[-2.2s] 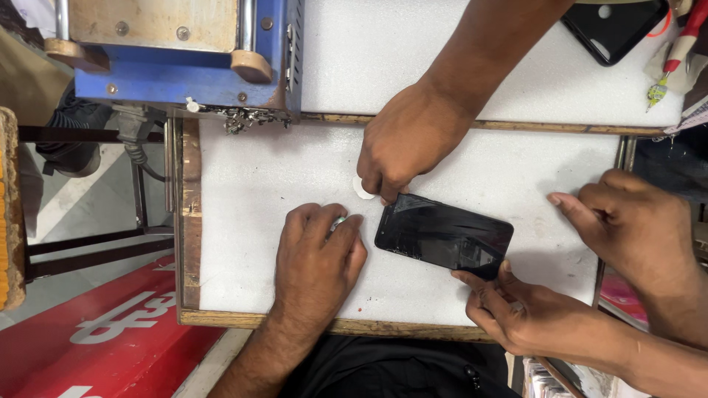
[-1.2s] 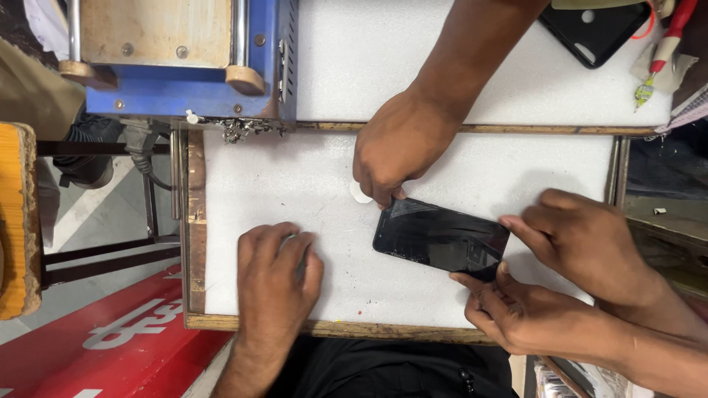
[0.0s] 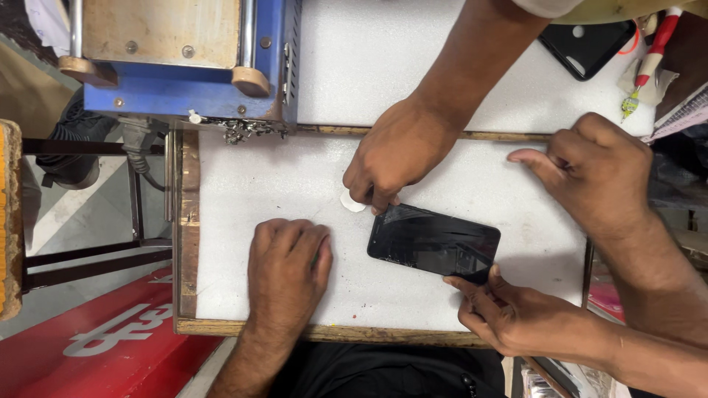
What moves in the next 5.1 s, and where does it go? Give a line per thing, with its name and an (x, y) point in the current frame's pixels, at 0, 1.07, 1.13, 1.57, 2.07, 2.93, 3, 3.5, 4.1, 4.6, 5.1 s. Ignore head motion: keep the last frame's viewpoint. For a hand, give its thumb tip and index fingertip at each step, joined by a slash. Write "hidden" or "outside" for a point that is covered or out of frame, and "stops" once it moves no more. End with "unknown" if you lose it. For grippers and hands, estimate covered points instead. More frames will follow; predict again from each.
small green spool of cutting wire: hidden (234, 267) (234, 266) (301, 265) (246, 249) (254, 226) (234, 228) (276, 245) hidden hidden hidden
left hand: (329, 244)/(322, 229) (252, 250)/(240, 241) (251, 249)/(240, 240) (319, 255)/(309, 241) (267, 229)/(256, 221) (272, 209)/(262, 203) (255, 209)/(242, 204) (291, 232)/(282, 225) (326, 283)/(318, 268) (295, 332)/(291, 318) (330, 294)/(326, 275)
right hand: (495, 275)/(480, 279) (494, 274)/(477, 270) (498, 274)/(483, 272) (499, 292)/(486, 287) (460, 191)/(493, 187) (479, 166)/(519, 173) (462, 176)/(498, 178) (491, 157)/(531, 170) (492, 286)/(468, 285) (497, 292)/(478, 285) (499, 288)/(483, 285)

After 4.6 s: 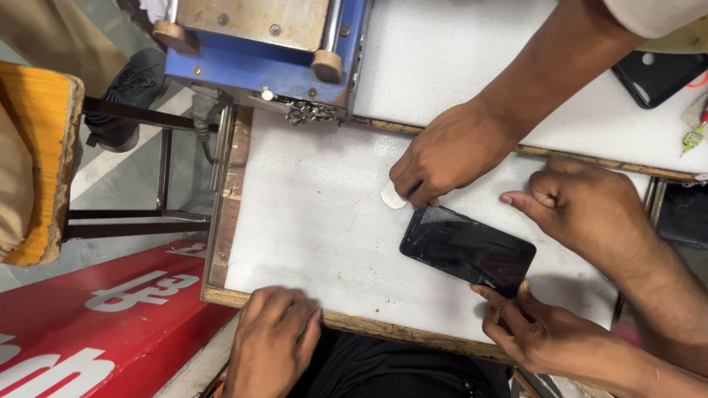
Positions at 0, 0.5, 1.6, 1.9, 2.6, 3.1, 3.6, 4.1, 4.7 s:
small green spool of cutting wire: hidden hidden hidden hidden hidden (283, 328) (273, 202) (239, 196) hidden
left hand: (317, 316)/(315, 301) (357, 284)/(357, 264) (365, 285)/(368, 263) (354, 297)/(354, 273) (319, 335)/(321, 314) (297, 307)/(293, 295) (289, 185)/(281, 178) (254, 180)/(247, 180) (367, 242)/(363, 228)
right hand: (524, 312)/(505, 302) (527, 307)/(510, 302) (540, 305)/(529, 306) (526, 315)/(489, 305) (521, 328)/(501, 310) (517, 318)/(502, 303) (523, 315)/(505, 303) (516, 318)/(499, 307) (528, 310)/(510, 303)

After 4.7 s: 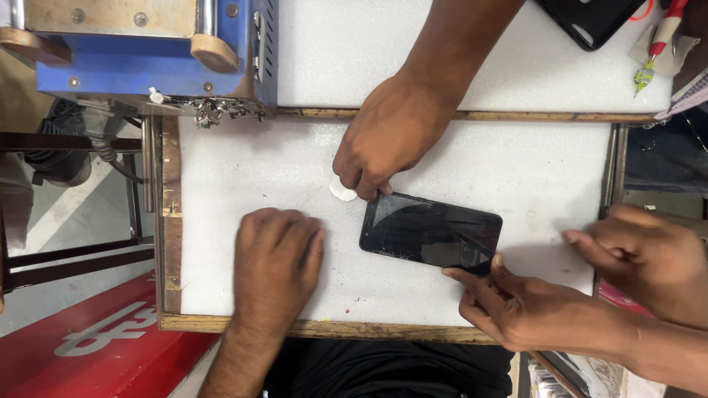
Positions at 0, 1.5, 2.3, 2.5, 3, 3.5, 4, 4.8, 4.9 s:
small green spool of cutting wire: hidden (243, 282) (336, 302) (361, 307) (360, 315) hidden hidden hidden hidden
left hand: (323, 236)/(315, 223) (265, 262)/(257, 250) (371, 283)/(360, 259) (391, 296)/(380, 263) (394, 307)/(394, 280) (421, 240)/(421, 222) (341, 186)/(340, 173) (351, 152)/(337, 142) (350, 154)/(338, 145)
right hand: (500, 279)/(481, 275) (488, 289)/(490, 280) (496, 277)/(466, 269) (446, 199)/(454, 195) (454, 206)/(473, 207) (450, 245)/(469, 252) (506, 270)/(512, 253) (463, 287)/(474, 274) (488, 286)/(489, 285)

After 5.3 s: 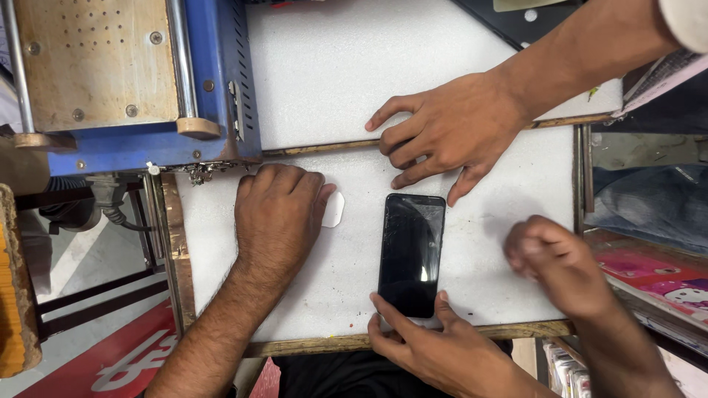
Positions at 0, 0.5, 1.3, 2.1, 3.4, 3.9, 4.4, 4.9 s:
small green spool of cutting wire: hidden hidden hidden hidden (294, 224) (259, 239) (232, 253) (254, 261)
left hand: (331, 192)/(314, 183) (327, 192)/(315, 184) (344, 197)/(330, 190) (322, 200)/(309, 192) (316, 234)/(312, 215) (284, 249)/(278, 230) (263, 259)/(253, 243) (282, 270)/(281, 246)
right hand: (513, 249)/(512, 257) (448, 251)/(475, 252) (428, 310)/(402, 303) (425, 334)/(403, 304) (431, 322)/(412, 313) (429, 315)/(407, 306) (430, 314)/(414, 309) (426, 324)/(416, 309)

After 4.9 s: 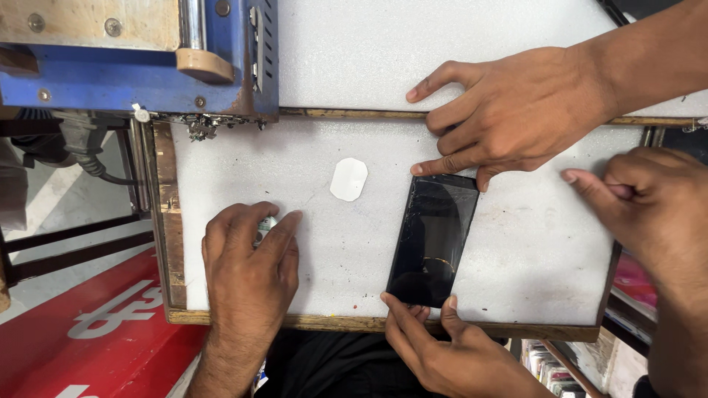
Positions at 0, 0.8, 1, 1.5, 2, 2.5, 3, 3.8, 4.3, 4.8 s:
small green spool of cutting wire: (264, 229) (248, 212) (231, 219) (264, 224) (348, 205) (263, 243) (264, 254) (263, 279) (247, 276) (337, 227)
white plastic pry card: (348, 179) (348, 179) (348, 179) (348, 179) (356, 178) (276, 211) (259, 229) stops
left hand: (294, 242)/(295, 217) (271, 234)/(271, 205) (261, 237)/(253, 204) (297, 236)/(287, 220) (367, 224)/(373, 189) (293, 258)/(294, 228) (296, 264)/(298, 235) (292, 291)/(291, 260) (273, 284)/(281, 259) (362, 250)/(366, 215)
right hand: (440, 319)/(431, 303) (445, 312)/(430, 303) (450, 309)/(433, 304) (456, 309)/(437, 305) (443, 319)/(429, 306) (438, 319)/(424, 301) (440, 315)/(421, 302) (436, 321)/(406, 304) (438, 320)/(422, 302) (439, 319)/(413, 305)

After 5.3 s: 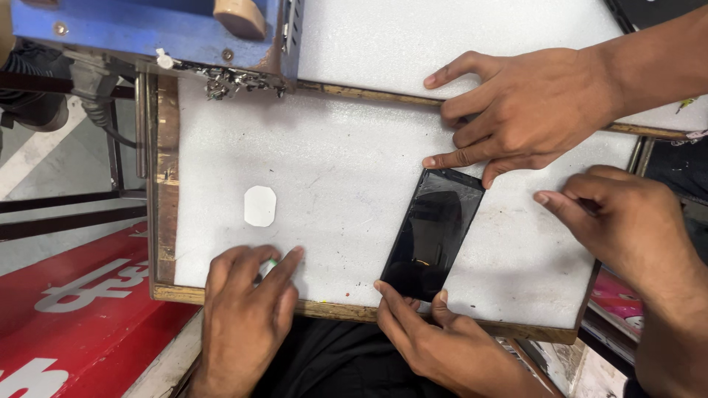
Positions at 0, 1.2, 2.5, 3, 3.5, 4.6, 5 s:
small green spool of cutting wire: (268, 269) (362, 208) (269, 266) (338, 233) (309, 262) (274, 167) (239, 214)
left hand: (295, 288)/(299, 253) (382, 235)/(390, 201) (291, 276)/(301, 253) (361, 256)/(365, 224) (333, 286)/(338, 246) (297, 158)/(283, 148) (265, 204)/(256, 198)
right hand: (433, 308)/(419, 294) (443, 303)/(428, 297) (442, 304)/(424, 296) (443, 303)/(430, 298) (436, 311)/(419, 291) (441, 306)/(427, 292) (538, 221)/(559, 228)

